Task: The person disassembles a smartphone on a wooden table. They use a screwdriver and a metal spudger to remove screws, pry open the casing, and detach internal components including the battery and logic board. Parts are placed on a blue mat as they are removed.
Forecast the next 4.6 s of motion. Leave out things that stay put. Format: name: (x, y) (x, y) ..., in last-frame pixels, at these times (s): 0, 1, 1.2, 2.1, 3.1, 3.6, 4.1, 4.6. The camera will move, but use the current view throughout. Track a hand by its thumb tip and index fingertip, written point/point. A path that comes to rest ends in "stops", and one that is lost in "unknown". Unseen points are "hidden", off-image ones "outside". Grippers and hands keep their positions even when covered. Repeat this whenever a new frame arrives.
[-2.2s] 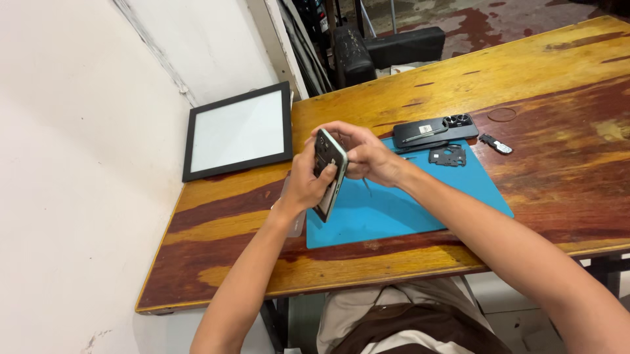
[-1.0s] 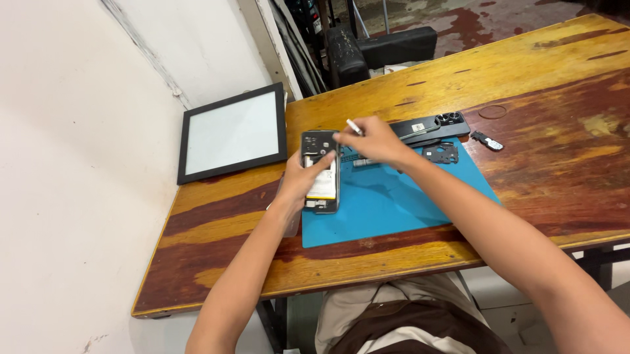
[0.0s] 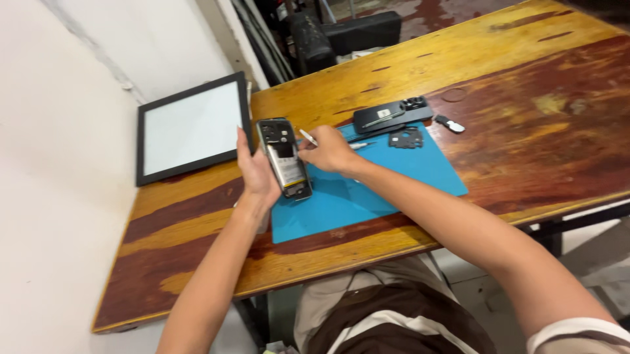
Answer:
phone midframe with black camera cover: (285, 156) (388, 103) (392, 99) (397, 115) (398, 123) (398, 123) (392, 125) (396, 111)
slim metal spudger: (313, 141) hidden hidden hidden (391, 93) (396, 98) (378, 116) (325, 124)
left hand: (237, 132)/(289, 132) (260, 132)/(294, 136) (260, 132)/(294, 137) (264, 133)/(294, 138) (270, 134)/(295, 141) (271, 133)/(296, 142) (267, 132)/(293, 139) (280, 142)/(307, 144)
right hand: (300, 154)/(302, 152) (399, 96)/(414, 90) (402, 95)/(417, 91) (414, 107)/(422, 97) (383, 102)/(384, 101) (397, 109)/(405, 97) (371, 106)/(391, 102) (323, 131)/(329, 133)

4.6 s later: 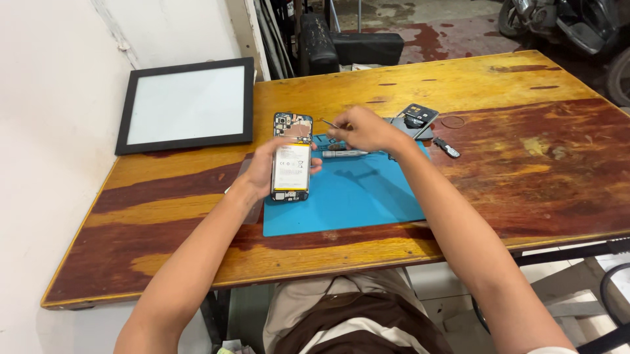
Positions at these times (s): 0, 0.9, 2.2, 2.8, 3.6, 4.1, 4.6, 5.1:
opened smartphone body: (291, 157) (287, 173) (283, 181) stops
white phone battery with yellow edges: (291, 166) (283, 182) (280, 189) stops
slim metal spudger: (334, 126) (325, 154) (320, 165) (320, 156) (323, 153) (320, 154) stops
left hand: (291, 134)/(315, 142) (296, 168)/(309, 169) (298, 174)/(308, 179) stops
right hand: (332, 133)/(335, 136) (328, 158)/(332, 155) (322, 169)/(325, 164) (315, 162)/(317, 155) (316, 162)/(318, 155) (315, 161)/(318, 158) (313, 163)/(321, 158) (314, 160)/(316, 155)

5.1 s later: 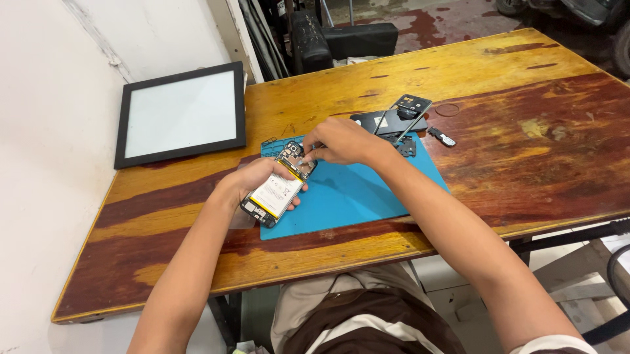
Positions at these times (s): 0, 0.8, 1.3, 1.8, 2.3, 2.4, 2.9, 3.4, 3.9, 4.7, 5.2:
opened smartphone body: (279, 184) (279, 184) (277, 184) (278, 184) (278, 183) (278, 183) (275, 183) (273, 170) (277, 164) stops
white phone battery with yellow edges: (276, 192) (276, 192) (274, 192) (276, 192) (276, 191) (278, 191) (300, 195) (326, 188) (345, 171) (342, 179) (342, 179)
slim metal spudger: (310, 155) (313, 154) (311, 157) (306, 169) (303, 168) (303, 165) (309, 157) (337, 155) (348, 143) (326, 100) (311, 167)
left hand: (291, 176)/(303, 182) (293, 176)/(304, 183) (293, 177)/(306, 175) (292, 173)/(305, 181) (293, 166)/(307, 180) (293, 164)/(306, 176) (287, 140)/(305, 163) (270, 126)/(299, 152) (260, 121)/(301, 141) (257, 121)/(298, 141) (263, 122)/(299, 143)
right hand: (308, 161)/(309, 155) (308, 164)/(309, 158) (311, 169)/(311, 158) (310, 179)/(302, 173) (307, 179)/(302, 173) (307, 176)/(303, 170) (318, 168)/(322, 165) (348, 164)/(354, 157) (360, 152)/(363, 148) (323, 105)/(330, 119) (309, 174)/(308, 171)

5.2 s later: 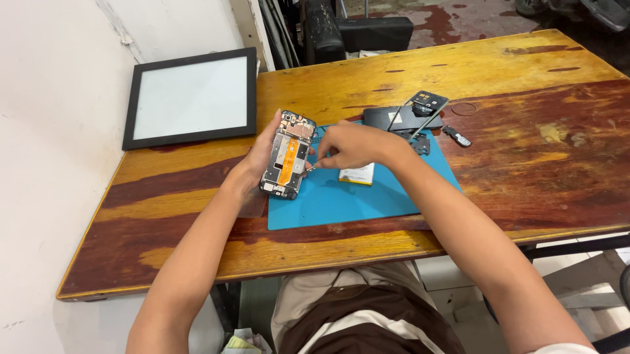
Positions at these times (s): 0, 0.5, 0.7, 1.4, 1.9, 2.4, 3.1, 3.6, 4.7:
slim metal spudger: (323, 160) (327, 134) (326, 130) (324, 124) (325, 123) (325, 123) (326, 120) (326, 127) (323, 125)
left hand: (278, 111)/(312, 135) (286, 121)/(312, 144) (285, 118)/(312, 143) (302, 134)/(306, 143) (305, 140)/(306, 143) (304, 140)/(306, 142) (303, 139)/(307, 143) (307, 141)/(308, 142) (298, 127)/(310, 136)
right hand: (321, 166)/(320, 164) (314, 162)/(315, 156) (309, 168)/(311, 156) (306, 175)/(312, 158) (305, 175)/(313, 159) (304, 177)/(310, 157) (309, 175)/(313, 158) (306, 178)/(311, 159) (305, 179)/(309, 159)

